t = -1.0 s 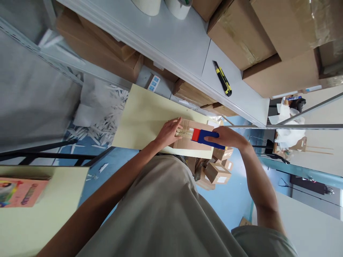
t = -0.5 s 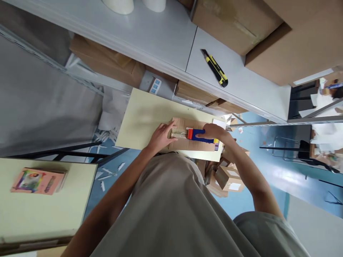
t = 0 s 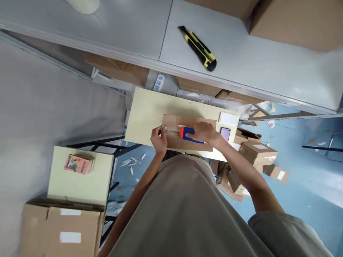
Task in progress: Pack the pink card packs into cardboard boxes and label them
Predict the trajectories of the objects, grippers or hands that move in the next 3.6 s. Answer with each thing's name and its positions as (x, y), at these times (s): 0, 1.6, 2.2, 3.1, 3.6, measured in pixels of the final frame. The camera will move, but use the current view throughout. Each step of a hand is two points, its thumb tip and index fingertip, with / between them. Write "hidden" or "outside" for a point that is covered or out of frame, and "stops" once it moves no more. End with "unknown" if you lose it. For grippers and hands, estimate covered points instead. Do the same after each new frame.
orange and blue tape dispenser: (192, 134) hidden (240, 123) (257, 62) (257, 62)
left hand: (165, 127)/(163, 127) (165, 127)/(162, 127) (222, 139)/(230, 126) (196, 132)/(190, 118) (170, 131)/(166, 136)

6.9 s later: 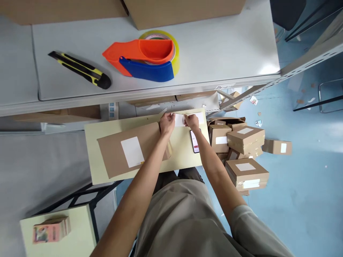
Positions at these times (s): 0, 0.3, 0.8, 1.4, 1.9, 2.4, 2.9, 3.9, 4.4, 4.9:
white label: (180, 120) (179, 119) (175, 121) (165, 116) (143, 153) (75, 203) outside outside outside outside
left hand: (174, 113)/(174, 114) (172, 113)/(173, 115) (167, 117)/(168, 119) (160, 112)/(161, 114) (131, 168)/(134, 164) (102, 200)/(113, 184) (47, 214)/(64, 208) (23, 224)/(37, 220) (36, 168)/(45, 165) (86, 166)/(89, 162)
right hand: (185, 115)/(185, 122) (184, 114)/(185, 122) (184, 114)/(185, 121) (184, 114)/(185, 121) (170, 118)/(174, 129) (134, 168)/(143, 161) (85, 180)/(106, 169) (21, 224)/(26, 226) outside/(21, 222) (9, 220)/(40, 211)

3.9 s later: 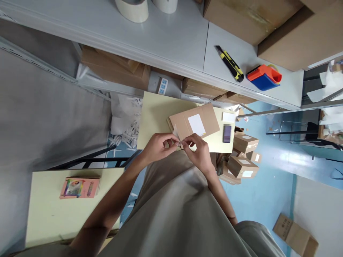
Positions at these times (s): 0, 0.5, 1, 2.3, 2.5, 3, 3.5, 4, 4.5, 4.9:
white label: (177, 136) (175, 127) (193, 130) (227, 129) (223, 128) (215, 129) (210, 134) (211, 123) (208, 126) (205, 123)
left hand: (178, 144)/(178, 145) (128, 113)/(129, 113) (170, 124)/(163, 122) (225, 133)/(219, 133) (219, 130)/(212, 132) (214, 128)/(207, 130) (208, 132)/(201, 134) (209, 120)/(202, 122) (204, 122)/(199, 124) (201, 119)/(199, 121)
right hand: (183, 142)/(182, 145) (191, 136)/(189, 140) (205, 132)/(202, 136) (237, 129)/(228, 132) (235, 130)/(228, 132) (224, 132)/(221, 134) (218, 137)/(216, 139) (219, 123)/(216, 128) (216, 125)/(214, 130) (212, 123)/(210, 127)

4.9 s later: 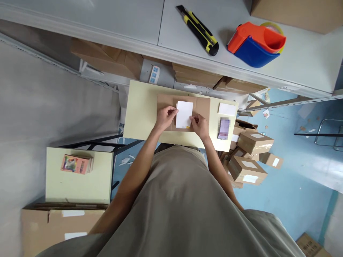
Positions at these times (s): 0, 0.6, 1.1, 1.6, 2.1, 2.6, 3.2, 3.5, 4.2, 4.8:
white label: (184, 115) (183, 116) (184, 116) (183, 116) (183, 117) (183, 117) (182, 116) (183, 115) (179, 118) (246, 141)
left hand: (178, 110)/(177, 112) (177, 112)/(176, 114) (177, 113)/(176, 114) (176, 113)/(176, 115) (176, 113)/(175, 116) (176, 114)/(176, 116) (176, 114)/(176, 115) (175, 113)/(176, 115) (175, 117)/(175, 115) (160, 124)/(158, 121)
right hand: (190, 115)/(191, 120) (189, 116)/(191, 121) (189, 117)/(191, 121) (189, 117)/(191, 121) (189, 118)/(191, 122) (189, 118)/(190, 122) (187, 112)/(186, 115) (182, 121)/(180, 124) (178, 103)/(176, 106) (209, 130)/(206, 132)

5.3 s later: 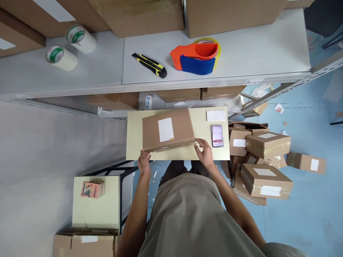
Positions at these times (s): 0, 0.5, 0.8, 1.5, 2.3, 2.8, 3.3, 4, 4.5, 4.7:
taped cardboard box: (168, 131) (175, 168) (187, 191) (283, 204) (298, 173) (285, 165) (279, 163) (281, 165) stops
left hand: (141, 150)/(148, 148) (152, 168)/(150, 165) (164, 190)/(160, 184) (256, 215)/(253, 201) (281, 179)/(281, 168) (274, 177)/(270, 167) (270, 177)/(269, 170) (240, 165)/(236, 164) (211, 148)/(209, 151) (211, 146)/(211, 149)
right hand: (195, 144)/(193, 138) (204, 171)/(202, 163) (219, 206)/(217, 195) outside/(341, 221) outside/(338, 179) (325, 175)/(319, 171) (310, 173)/(305, 170) (262, 158)/(257, 156) (223, 145)/(222, 145) (221, 145)/(220, 144)

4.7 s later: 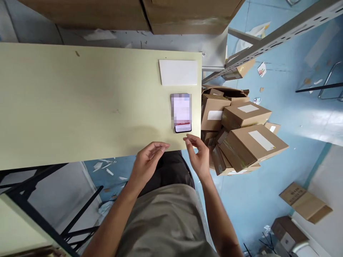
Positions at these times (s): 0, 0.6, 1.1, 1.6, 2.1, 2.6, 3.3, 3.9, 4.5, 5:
left hand: (167, 146)/(168, 147) (174, 134)/(175, 136) (169, 151)/(172, 149) outside outside outside outside outside unknown
right hand: (187, 140)/(185, 137) (184, 135)/(182, 133) (176, 150)/(175, 144) outside/(60, 237) outside outside outside outside unknown

